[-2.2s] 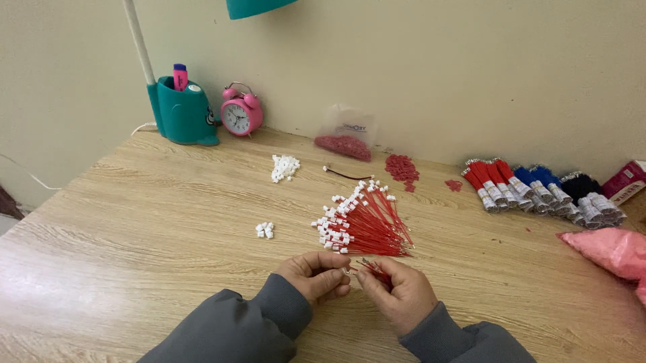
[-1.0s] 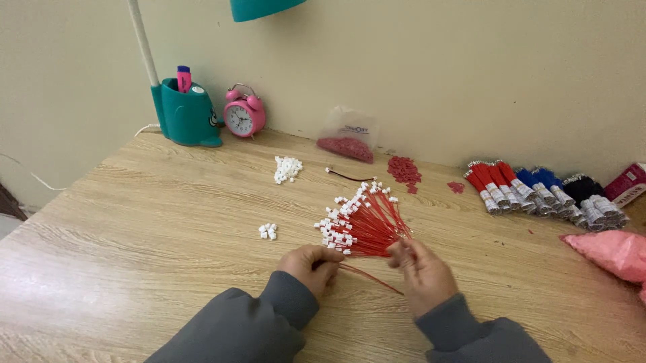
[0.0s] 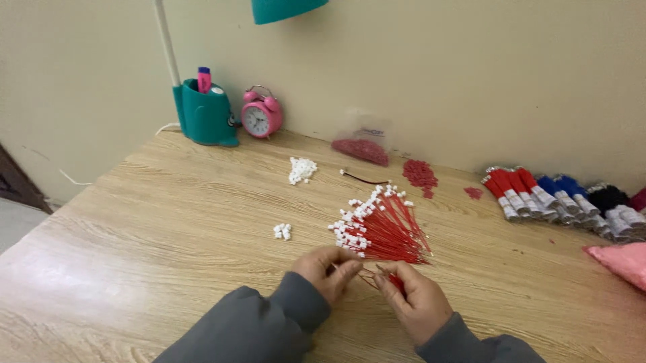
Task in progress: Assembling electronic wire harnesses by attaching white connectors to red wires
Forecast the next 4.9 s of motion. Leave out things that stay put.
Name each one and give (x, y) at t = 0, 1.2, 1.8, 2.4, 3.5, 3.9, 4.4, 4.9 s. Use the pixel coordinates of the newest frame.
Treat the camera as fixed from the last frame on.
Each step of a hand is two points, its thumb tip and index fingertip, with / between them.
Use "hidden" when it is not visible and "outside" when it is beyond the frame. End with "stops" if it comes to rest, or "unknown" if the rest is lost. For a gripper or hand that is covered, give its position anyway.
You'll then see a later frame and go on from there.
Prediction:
bunch of red wires: (395, 280) (390, 282) (395, 283) (395, 282) (434, 252) (410, 266) (393, 285) (384, 285)
red wire: hidden hidden (365, 279) (366, 280) (386, 283) (376, 285) hidden hidden
left hand: (360, 264)/(358, 264) (307, 253)/(298, 252) (352, 280)/(355, 268) (354, 281)/(358, 272) (348, 273)/(353, 260) (288, 237)/(278, 233) (290, 239)/(291, 231) (358, 280)/(362, 278)
right hand: (379, 281)/(376, 272) (376, 282)/(373, 275) (372, 283)/(373, 279) (371, 282)/(369, 277) (424, 250)/(410, 251) (398, 265)/(396, 259) (374, 280)/(367, 271) (367, 287)/(363, 287)

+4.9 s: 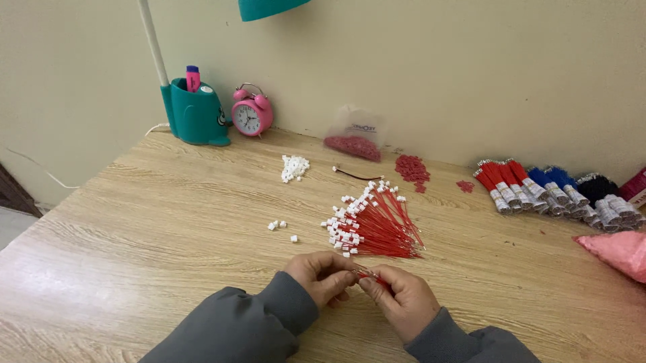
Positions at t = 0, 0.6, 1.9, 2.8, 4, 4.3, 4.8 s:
bunch of red wires: (378, 280) (379, 281) (388, 277) (379, 280) (387, 279) stops
left hand: (353, 275)/(357, 274) (354, 272)/(355, 275) (344, 270)/(350, 262) (352, 273)/(355, 270) (296, 242)/(294, 241) (346, 267)/(349, 265) (353, 273)/(354, 276)

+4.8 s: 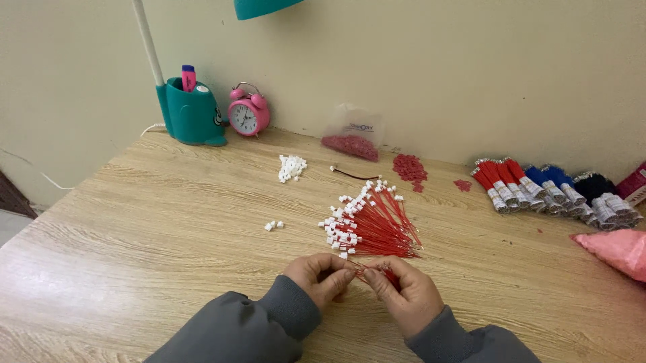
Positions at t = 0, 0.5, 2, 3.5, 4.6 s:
bunch of red wires: (390, 277) (392, 277) (376, 275) (389, 273) (389, 277)
left hand: (351, 273)/(353, 275) (346, 263)/(347, 268) (353, 264)/(353, 273) (345, 266)/(349, 257) (342, 265)/(345, 259)

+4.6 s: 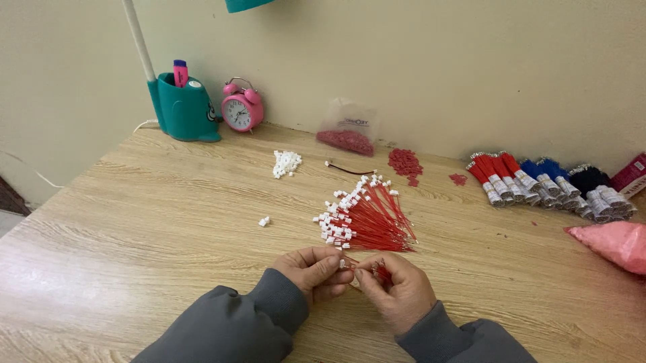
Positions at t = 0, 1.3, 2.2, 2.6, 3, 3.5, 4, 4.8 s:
white connector: (343, 264) (329, 281) hidden hidden hidden hidden hidden hidden
red wire: (354, 268) (357, 290) hidden hidden hidden hidden hidden hidden
left hand: (336, 261)/(339, 254) (273, 223)/(262, 202) (332, 262)/(333, 254) (333, 258)/(337, 256) (330, 254)/(334, 254) (335, 270)/(335, 254) stops
right hand: (360, 273)/(359, 274) (375, 259)/(365, 252) (359, 271)/(348, 263) (357, 271)/(351, 265) (357, 272)/(356, 275) (359, 271)/(357, 273) (360, 271)/(363, 277) (358, 275)/(357, 278)

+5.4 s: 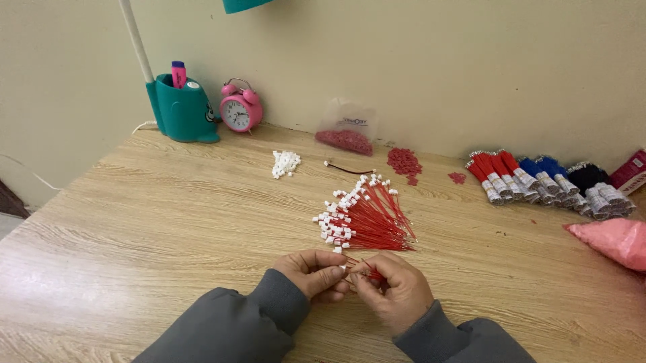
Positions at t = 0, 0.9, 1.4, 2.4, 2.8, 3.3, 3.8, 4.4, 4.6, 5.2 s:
bunch of red wires: (376, 275) (372, 258) (365, 269) (379, 272) (374, 277) (377, 278) (380, 275) (379, 272) (378, 272) (373, 273)
white connector: hidden hidden hidden (328, 275) (333, 269) (336, 267) (338, 264) (340, 265) stops
left hand: (339, 271)/(341, 262) (341, 260)/(344, 256) (346, 265)/(346, 267) (331, 259)/(333, 250) (336, 276)/(339, 247) (332, 259)/(336, 258) (332, 259)/(332, 247) (332, 263)/(332, 246) (332, 263)/(334, 246) (336, 265)/(334, 251)
right hand: (356, 275)/(353, 277) (366, 265)/(366, 263) (357, 275)/(352, 264) (357, 270)/(358, 275) (350, 277)/(349, 279) (352, 277)/(350, 277) (355, 272)/(354, 272) (358, 272)/(361, 278) (359, 273)/(360, 278) (362, 275)/(365, 278)

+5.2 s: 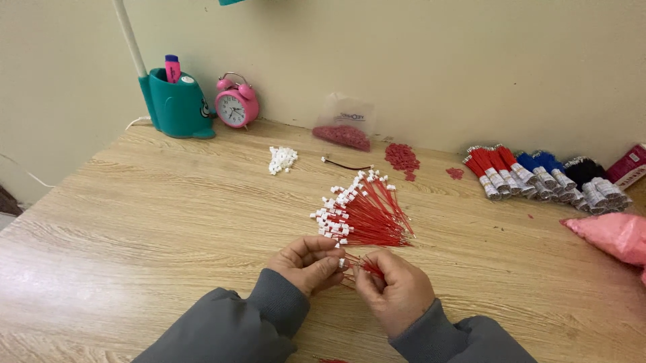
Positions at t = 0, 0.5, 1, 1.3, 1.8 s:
bunch of red wires: (371, 269) (366, 272) (394, 258) (358, 268) (340, 284)
left hand: (334, 261)/(332, 247) (335, 263)/(329, 253) (331, 248)/(329, 241) (324, 271)/(329, 253) (316, 250)/(323, 234)
right hand: (361, 271)/(363, 274) (353, 275)/(355, 272) (383, 263)/(380, 263) (354, 275)/(354, 262) (349, 294)/(345, 291)

